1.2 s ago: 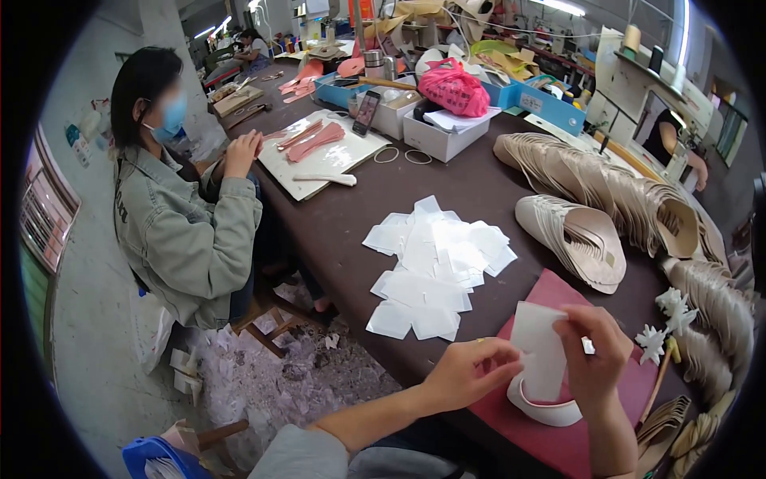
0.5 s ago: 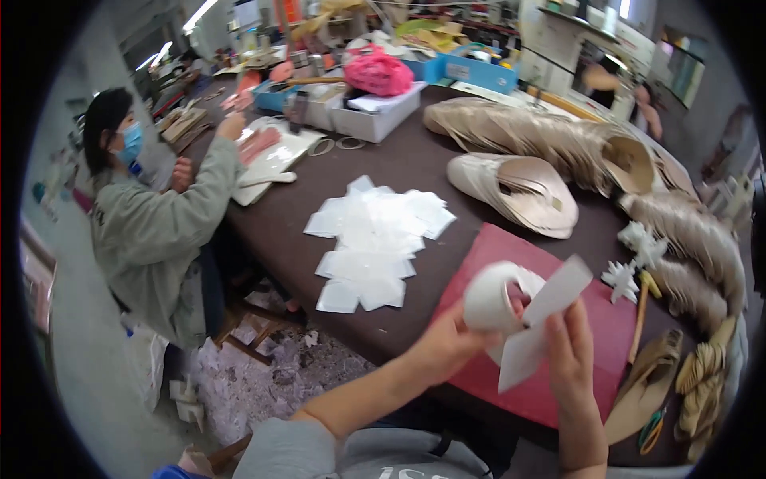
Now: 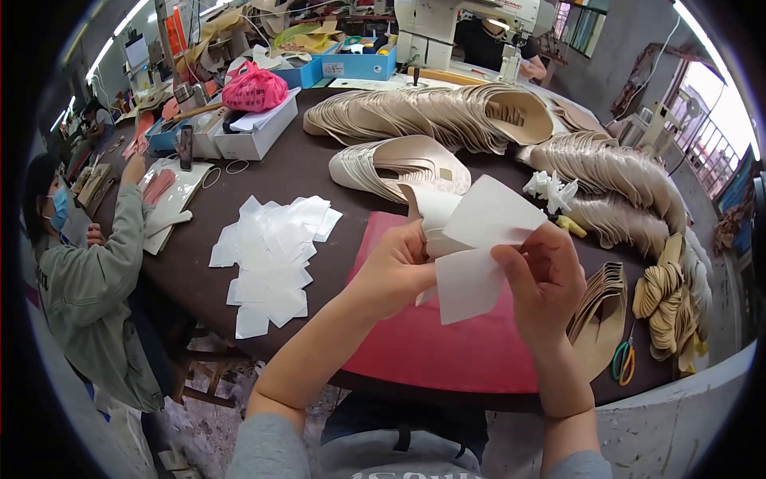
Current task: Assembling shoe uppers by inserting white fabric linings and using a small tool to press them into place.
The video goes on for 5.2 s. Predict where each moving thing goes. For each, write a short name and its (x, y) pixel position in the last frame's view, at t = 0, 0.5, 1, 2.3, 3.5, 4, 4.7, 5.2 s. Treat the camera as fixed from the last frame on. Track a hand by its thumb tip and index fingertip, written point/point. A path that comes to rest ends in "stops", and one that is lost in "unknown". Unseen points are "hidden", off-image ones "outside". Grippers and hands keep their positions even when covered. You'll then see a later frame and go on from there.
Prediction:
white shoe upper: (433, 218) (427, 215) (438, 233) (401, 270) (391, 299) (375, 305) (378, 325) (377, 337)
white fabric lining piece: (481, 245) (476, 234) (468, 272) (410, 275) (397, 287) (435, 297) hidden hidden
left hand: (448, 275)/(462, 238) (452, 261)/(467, 236) (466, 273)/(458, 275) (417, 274)/(419, 250) (381, 281)/(389, 272) (400, 318)/(437, 313) (430, 308)/(433, 288) (428, 313)/(432, 295)
right hand: (500, 257)/(521, 235) (488, 240)/(512, 214) (489, 244)/(487, 216) (445, 282)/(444, 281) (424, 301)/(423, 297) (471, 275)/(462, 268) (465, 308)/(462, 303) (475, 292)/(461, 292)

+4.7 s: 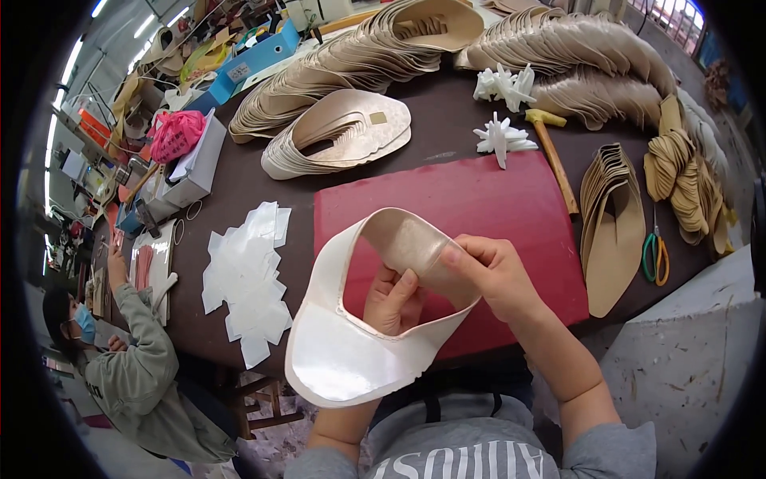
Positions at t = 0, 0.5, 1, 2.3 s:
white shoe upper: (365, 314) (370, 325) (420, 242) (436, 263)
left hand: (407, 279)/(404, 254) (408, 285)/(407, 263) (419, 303)/(417, 281) (478, 165)/(482, 149)
right hand: (437, 270)/(436, 264) (447, 246)/(435, 249) (524, 147)/(527, 130) (573, 136)/(570, 130)

